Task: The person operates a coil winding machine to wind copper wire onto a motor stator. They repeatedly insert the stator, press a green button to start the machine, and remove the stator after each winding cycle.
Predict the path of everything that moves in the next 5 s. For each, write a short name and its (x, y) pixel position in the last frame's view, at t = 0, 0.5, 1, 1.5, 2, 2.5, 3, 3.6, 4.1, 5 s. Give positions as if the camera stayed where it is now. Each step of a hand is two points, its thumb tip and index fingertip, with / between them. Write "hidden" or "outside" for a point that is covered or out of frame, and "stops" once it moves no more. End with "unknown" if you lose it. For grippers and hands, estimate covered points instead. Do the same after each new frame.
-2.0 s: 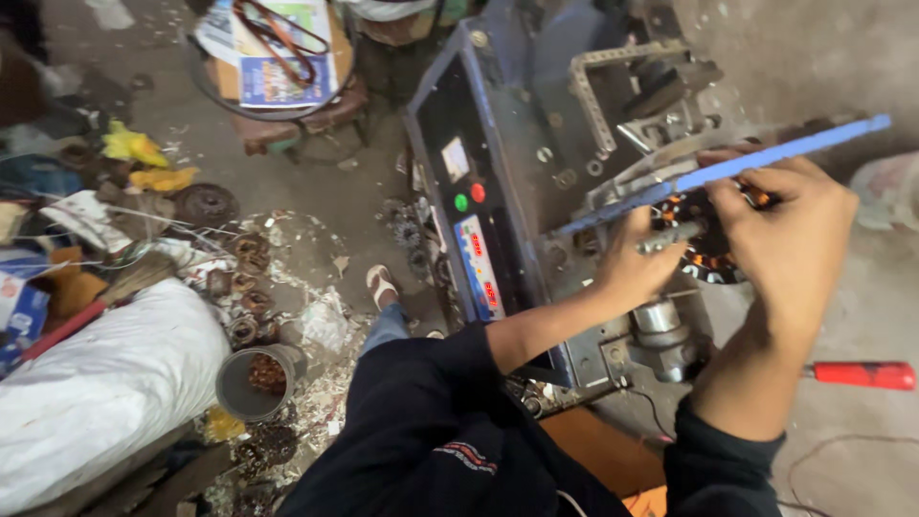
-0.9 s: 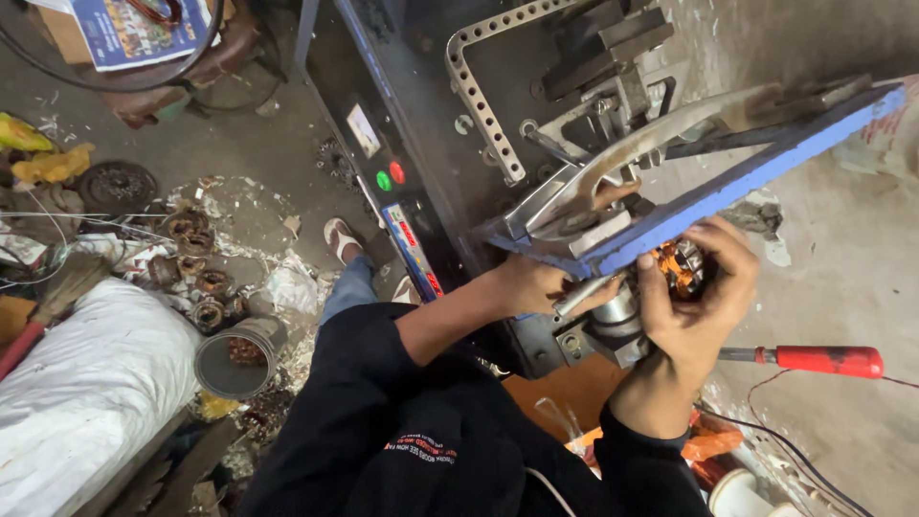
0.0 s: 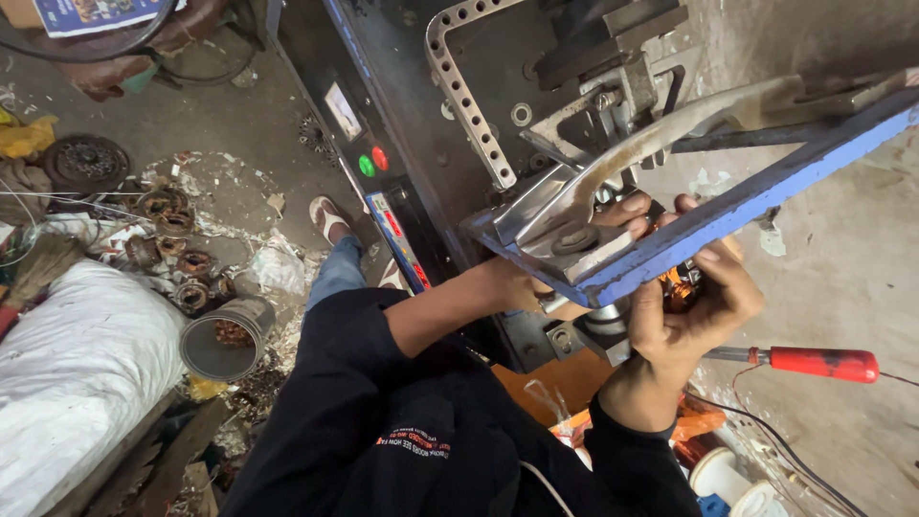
copper-wound motor stator with shaft: (658, 258) (669, 254) (668, 253) (667, 255) (671, 254) (672, 245) (678, 245) (676, 247) (678, 251) (684, 237)
left hand: (613, 281)/(643, 241) (619, 281)/(661, 245) (607, 309)/(659, 242) (624, 269)/(666, 220) (627, 293)/(675, 231) (619, 301)/(664, 223) (641, 286)/(678, 224) (620, 272)/(661, 222) (643, 275)/(687, 223) (640, 280)/(684, 220)
right hand: (647, 257)/(709, 256) (656, 248)/(726, 248) (641, 263)/(710, 249) (627, 259)/(708, 240) (657, 253)/(687, 242) (655, 230)/(701, 240) (690, 243)/(737, 243) (661, 245)/(731, 234) (659, 262)/(760, 244) (657, 238)/(691, 214)

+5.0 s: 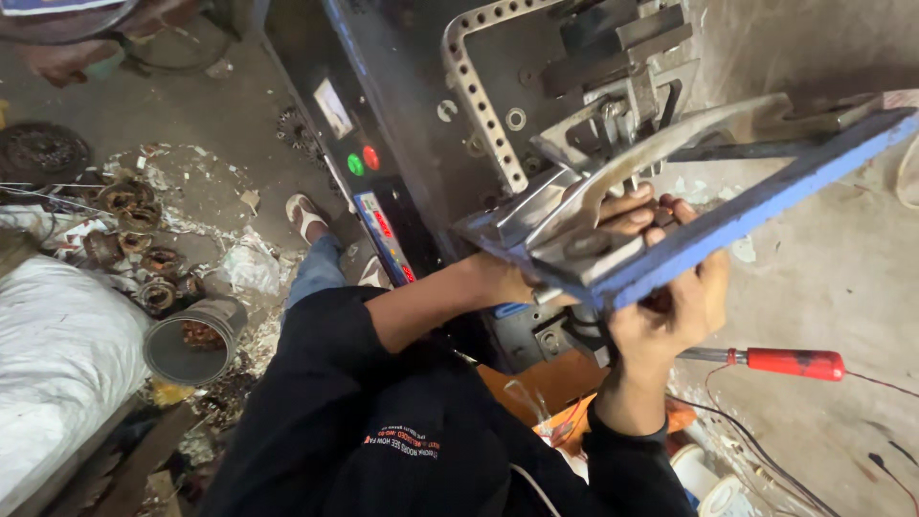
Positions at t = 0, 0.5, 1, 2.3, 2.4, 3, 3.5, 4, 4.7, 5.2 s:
copper-wound motor stator with shaft: (653, 251) (668, 249) (684, 235) (690, 226) (698, 219) (677, 238) (675, 225) (678, 228) (688, 208) (688, 210)
left hand: (612, 290)/(653, 235) (586, 212)/(610, 181) (609, 177)/(648, 160) (601, 186)/(615, 172) (606, 177)/(614, 169) (500, 253)/(488, 221) (348, 170)/(353, 153) (489, 256)/(519, 229) (618, 176)/(660, 125) (630, 167)/(649, 150)
right hand: (628, 253)/(660, 231) (671, 250)/(710, 221) (681, 224)/(717, 199) (709, 227)/(702, 184) (701, 216)/(703, 179) (688, 225)/(704, 189) (695, 215)/(716, 186) (696, 220)/(713, 204) (696, 234)/(708, 189) (689, 235)/(695, 189)

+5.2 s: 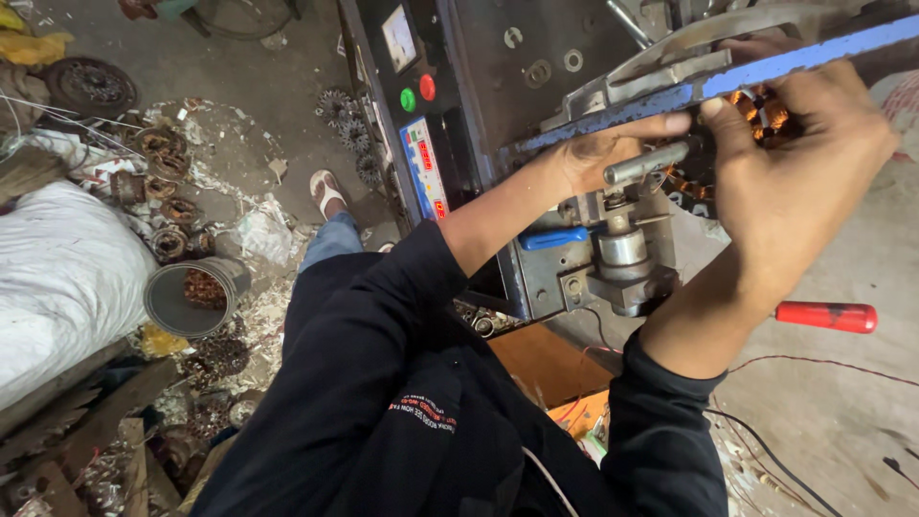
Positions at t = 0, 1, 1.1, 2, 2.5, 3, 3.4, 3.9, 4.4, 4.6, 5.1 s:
left hand: (662, 120)/(680, 115) (646, 111)/(678, 99) (639, 112)/(680, 104) (654, 117)/(677, 98) (673, 120)/(682, 97) (665, 119)/(697, 85) (671, 119)/(706, 88) (662, 113)/(702, 86) (618, 129)/(675, 76) (621, 120)/(677, 81) (651, 114)/(696, 88)
right hand: (724, 130)/(738, 67) (721, 127)/(736, 65) (722, 125)/(736, 62) (717, 116)/(737, 59) (714, 113)/(736, 57) (720, 99)/(729, 74) (737, 104)/(719, 111) (720, 109)/(746, 69) (720, 136)/(734, 66) (720, 140)/(731, 64) (715, 122)/(736, 64)

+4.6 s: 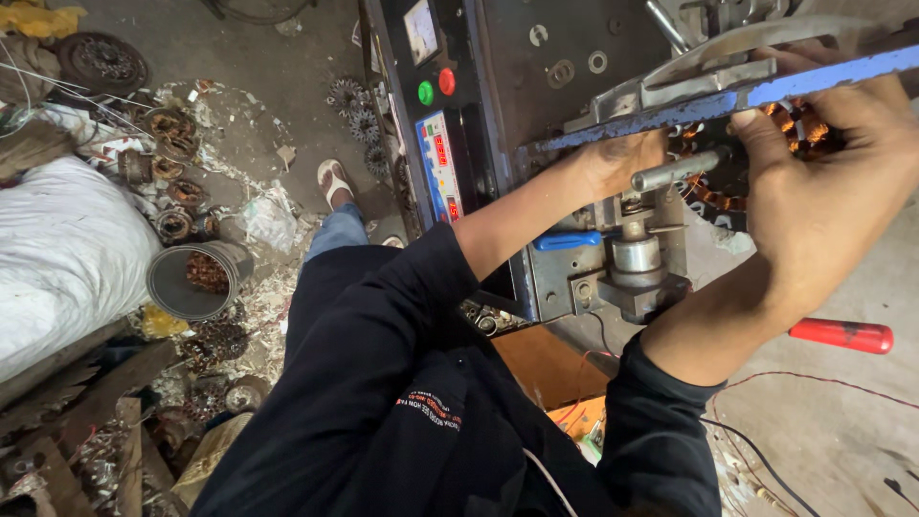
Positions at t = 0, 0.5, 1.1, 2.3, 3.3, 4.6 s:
left hand: (643, 128)/(703, 91) (675, 123)/(721, 100) (655, 131)/(707, 86) (671, 125)/(717, 92) (705, 133)/(721, 107) (663, 123)/(716, 90)
right hand: (750, 155)/(769, 79) (745, 136)/(773, 78) (746, 141)/(775, 73) (748, 150)/(773, 100) (746, 146)/(773, 95) (747, 151)/(771, 91)

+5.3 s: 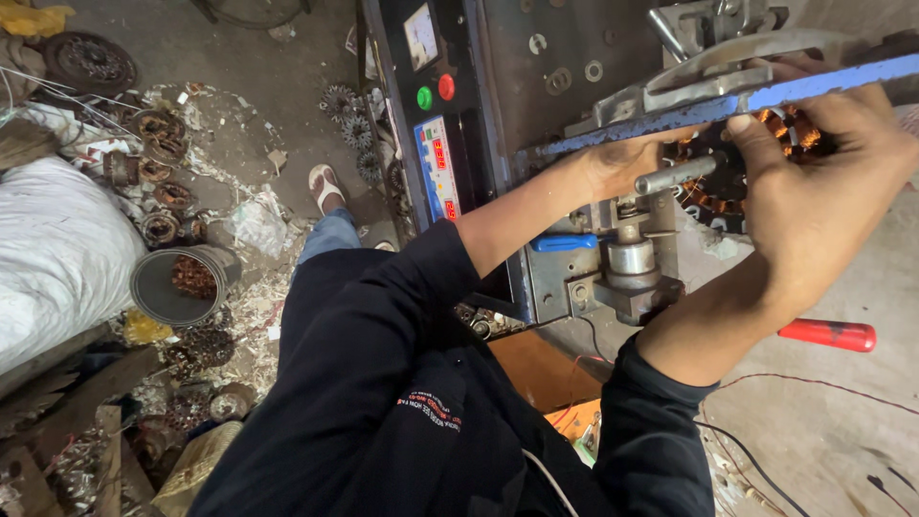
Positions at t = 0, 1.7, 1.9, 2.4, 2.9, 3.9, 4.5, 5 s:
copper-wound motor stator with shaft: (735, 158) (735, 159) (735, 155) (751, 126) (740, 137) (719, 149) (716, 155) (720, 149)
left hand: (652, 131)/(712, 117) (635, 142)/(673, 131) (615, 141)/(684, 116) (550, 208)/(576, 208) outside outside outside (684, 182)/(671, 110)
right hand: (746, 151)/(761, 95) (747, 124)/(757, 60) (743, 122)/(763, 59) (733, 107)/(755, 46) (729, 106)/(760, 54) (724, 115)/(756, 61) (721, 115)/(752, 69) (736, 108)/(770, 41)

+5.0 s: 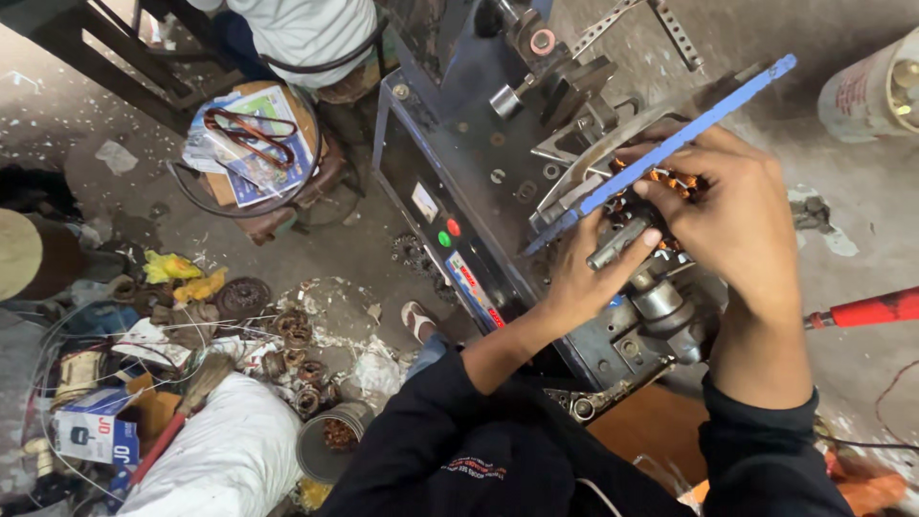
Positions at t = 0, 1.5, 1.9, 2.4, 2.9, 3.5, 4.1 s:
copper-wound motor stator with shaft: (658, 210) (672, 232) (673, 225) (664, 228) (665, 234) (696, 248) (711, 215)
left hand: (655, 238)/(618, 188) (648, 272)/(660, 209) (651, 255)/(652, 194) (653, 269)/(660, 211) (646, 275)/(644, 224) (687, 229)/(703, 203) (636, 222)/(671, 187)
right hand: (638, 188)/(627, 145) (675, 224)/(731, 216) (671, 229)/(743, 189) (661, 216)/(677, 214) (669, 205)/(677, 196) (689, 214)/(697, 204) (665, 179)/(673, 153)

